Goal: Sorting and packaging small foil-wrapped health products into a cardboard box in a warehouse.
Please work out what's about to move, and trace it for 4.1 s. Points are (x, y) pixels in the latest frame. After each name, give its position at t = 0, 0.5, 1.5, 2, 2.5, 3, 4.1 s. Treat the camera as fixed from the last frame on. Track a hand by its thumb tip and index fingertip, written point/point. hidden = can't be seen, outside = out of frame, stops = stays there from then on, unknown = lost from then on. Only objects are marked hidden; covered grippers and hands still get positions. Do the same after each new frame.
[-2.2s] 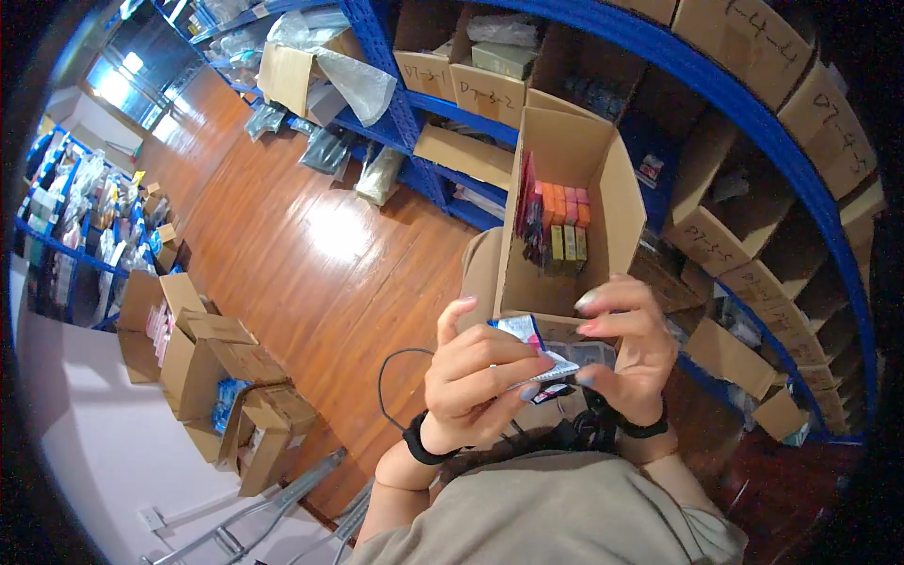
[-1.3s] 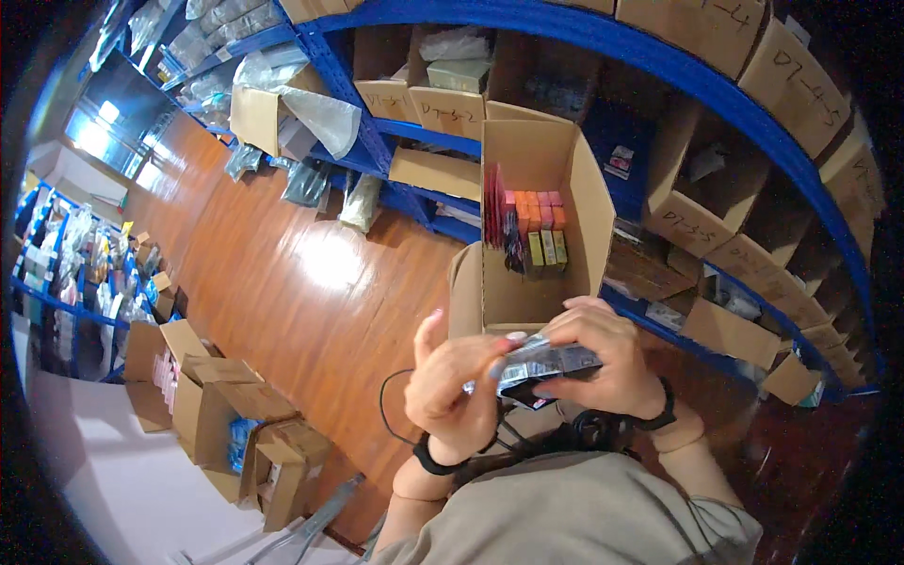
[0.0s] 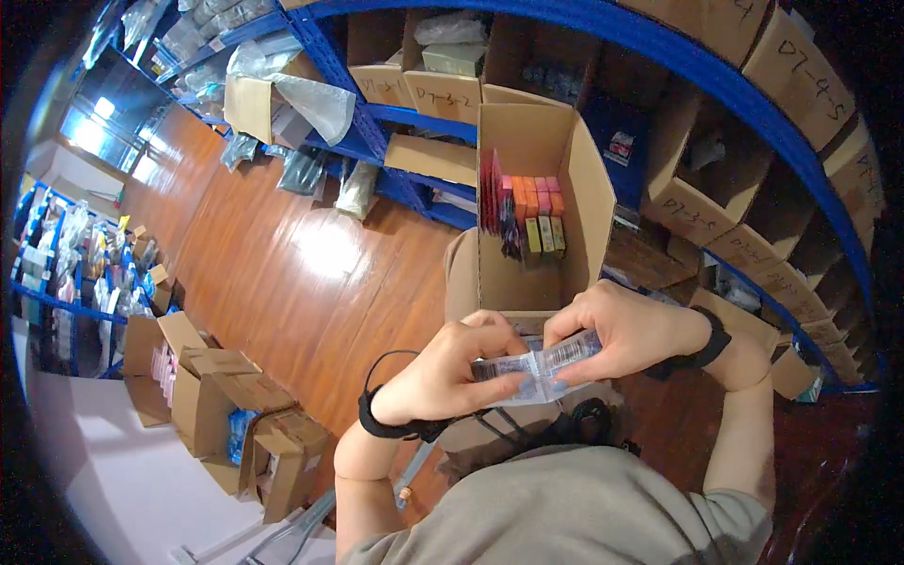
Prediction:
small bunch of blue and silver foil packets: (537, 371) (536, 365) (531, 351) (536, 358) (531, 358) (533, 367) (535, 352)
left hand: (518, 382)/(520, 366) (523, 379)/(509, 385) (508, 354)/(516, 351) (506, 370)/(511, 343) (530, 378)/(524, 360) (518, 371)/(524, 356) (520, 371)/(524, 363)
right hand: (564, 380)/(556, 361) (557, 375)/(555, 356) (560, 374)/(531, 297) (585, 359)/(574, 342) (554, 360)/(558, 351) (549, 359)/(558, 354) (561, 359)/(562, 343)

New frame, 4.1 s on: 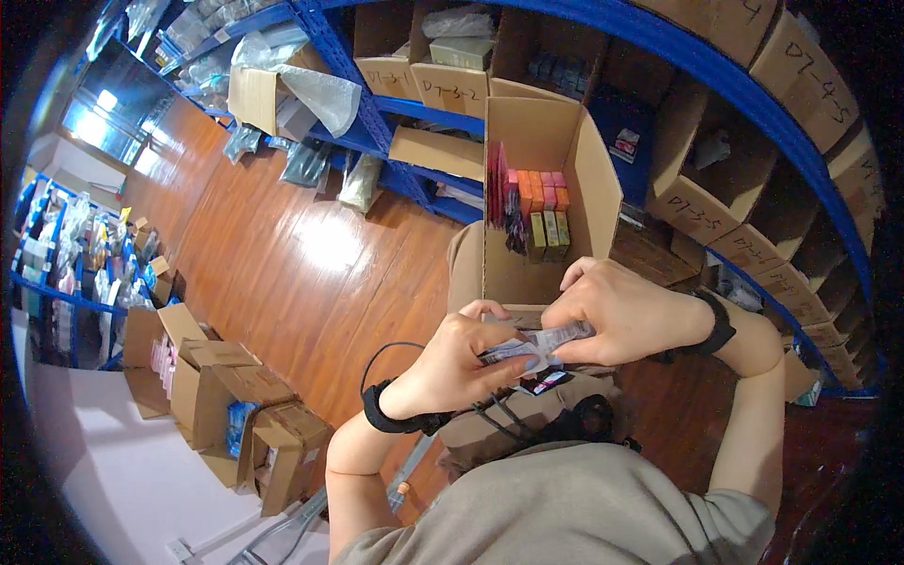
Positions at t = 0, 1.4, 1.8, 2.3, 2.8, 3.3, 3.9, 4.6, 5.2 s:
small bunch of blue and silver foil packets: (538, 345) (564, 353) (556, 253) hidden hidden hidden (509, 227) (525, 231) (525, 231)
long strip of blue and silver foil packets: hidden (467, 357) (467, 357) (467, 357) (467, 357) (467, 357) (467, 357) (535, 335) (527, 339)
left hand: (523, 364)/(528, 356) (556, 374)/(565, 308) (550, 345)/(541, 300) (571, 340)/(567, 303) (571, 341)/(568, 306) (573, 345)/(572, 308) (568, 343)/(566, 306) (499, 359)/(504, 342) (491, 361)/(485, 335)
right hand: (565, 352)/(565, 337) (580, 368)/(573, 358) (591, 243)/(595, 234) (517, 212)/(507, 211) (515, 221)/(512, 220) (522, 221)/(519, 221) (507, 259)/(504, 249) (661, 331)/(670, 303) (572, 296)/(601, 247)

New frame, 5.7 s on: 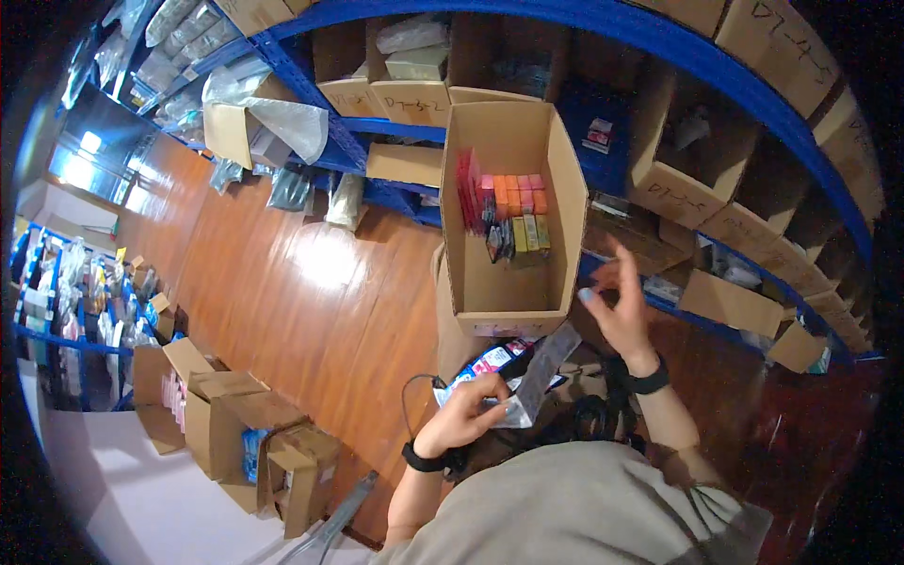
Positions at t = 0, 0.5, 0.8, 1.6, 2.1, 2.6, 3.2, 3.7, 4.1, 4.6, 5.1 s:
long strip of blue and silver foil packets: (540, 376) (517, 440) (509, 367) (484, 357) (440, 330) (396, 301) (399, 346) (402, 390) (418, 391) (420, 390) (424, 380)
left hand: (507, 408)/(501, 401) (446, 490)/(438, 478) (450, 437)/(449, 413) (475, 370)/(465, 361) (420, 372)/(409, 381) (356, 370)/(345, 323) (378, 342)/(380, 339) (369, 376)/(371, 363) (399, 391)/(394, 379) (405, 408)/(400, 379) (403, 365)/(401, 345)
right hand: (584, 288)/(608, 243) (523, 415)/(501, 327) (514, 316)/(484, 280) (484, 368)/(483, 339) (441, 363)/(443, 360) (403, 293)/(398, 288) (419, 341)/(407, 325) (429, 400)/(416, 394) (440, 409)/(434, 396) (433, 392)/(432, 365) (434, 363)/(420, 328)

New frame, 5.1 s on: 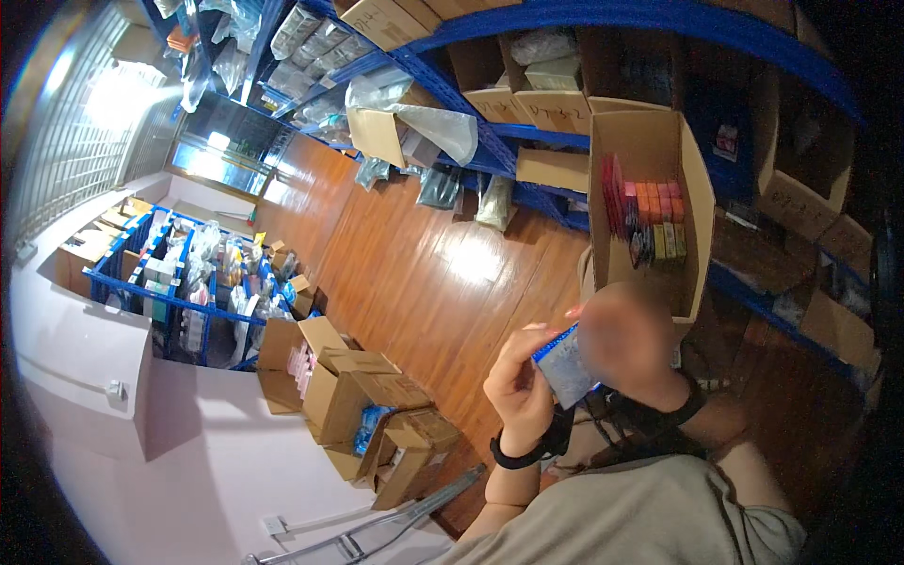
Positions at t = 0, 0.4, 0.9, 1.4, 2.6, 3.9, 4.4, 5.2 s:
long strip of blue and silver foil packets: (564, 367) (555, 369) (600, 361) (586, 391) (611, 393) (636, 322) (619, 364) (619, 382)
left hand: (548, 351)/(549, 332) (543, 340)/(539, 341) (584, 369)/(570, 369) (564, 396)/(562, 385) (593, 386)/(590, 383) (564, 360)/(564, 362) (600, 356)/(592, 313) (601, 389)/(604, 374)
right hand: (577, 348)/(569, 316) (560, 386)/(545, 331) (599, 382)/(584, 339) (626, 398)/(625, 366) (627, 403)/(622, 392) (623, 319)/(615, 323) (618, 373)/(615, 360) (645, 385)/(641, 376)

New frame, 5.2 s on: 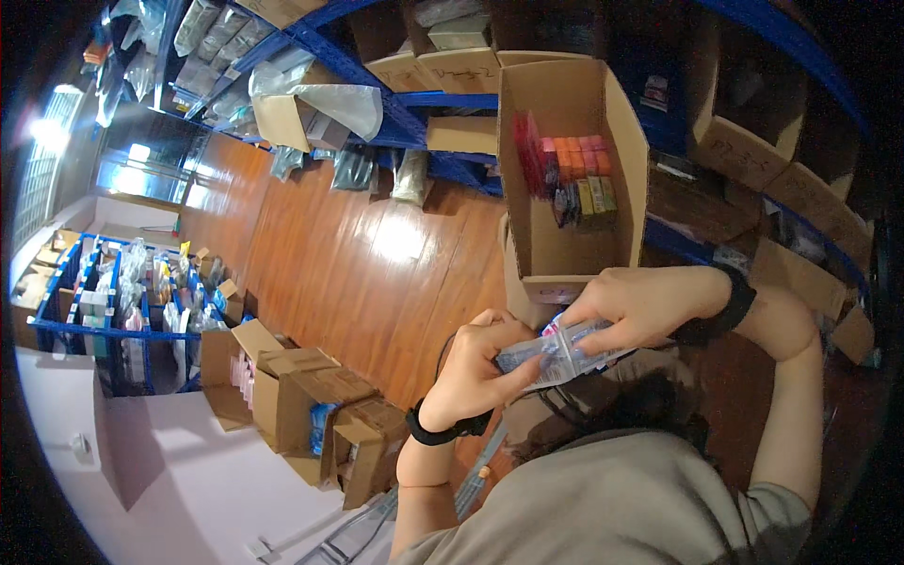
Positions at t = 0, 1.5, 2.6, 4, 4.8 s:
long strip of blue and silver foil packets: (557, 355) (554, 375) (561, 352) (565, 367) (631, 288)
left hand: (537, 364)/(538, 347) (547, 379)/(540, 378) (555, 349)/(528, 264) (543, 376)/(539, 360) (480, 361)/(472, 362)
right hand: (586, 355)/(581, 344) (574, 378)/(572, 375) (560, 348)/(561, 341) (569, 360)/(557, 354) (607, 302)/(605, 308)

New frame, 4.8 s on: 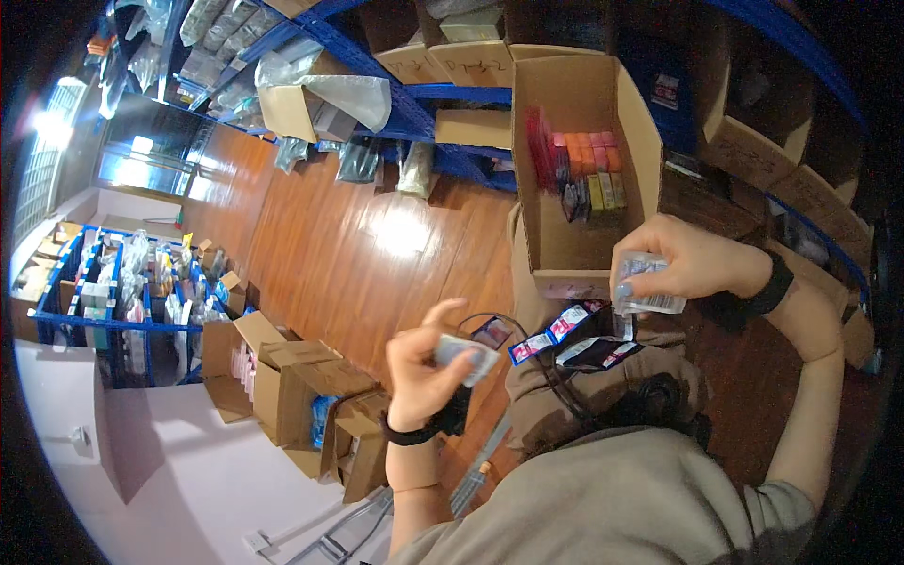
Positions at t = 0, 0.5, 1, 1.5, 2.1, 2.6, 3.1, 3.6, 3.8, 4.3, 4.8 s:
long strip of blue and silver foil packets: (644, 284) (585, 339) (575, 350) (586, 356) (577, 367) (583, 349) (572, 359) (633, 298) (576, 340) (572, 341) (584, 352)
left hand: (491, 354)/(483, 354) (586, 361)/(545, 250) (544, 368)/(539, 346) (565, 370)/(558, 342) (553, 366)/(551, 357) (551, 351)/(549, 337) (553, 367)/(549, 361) (512, 363)/(505, 343) (566, 377)/(551, 300) (555, 365)/(539, 293) (551, 366)/(541, 345)
right hand: (620, 297)/(617, 303) (558, 334)/(569, 335) (592, 353)/(591, 338) (579, 365)/(580, 353) (583, 364)/(584, 360) (588, 364)/(580, 358) (584, 367)/(579, 356) (607, 302)/(610, 305) (565, 320)/(571, 318) (576, 345)/(574, 335) (600, 377)/(590, 357)

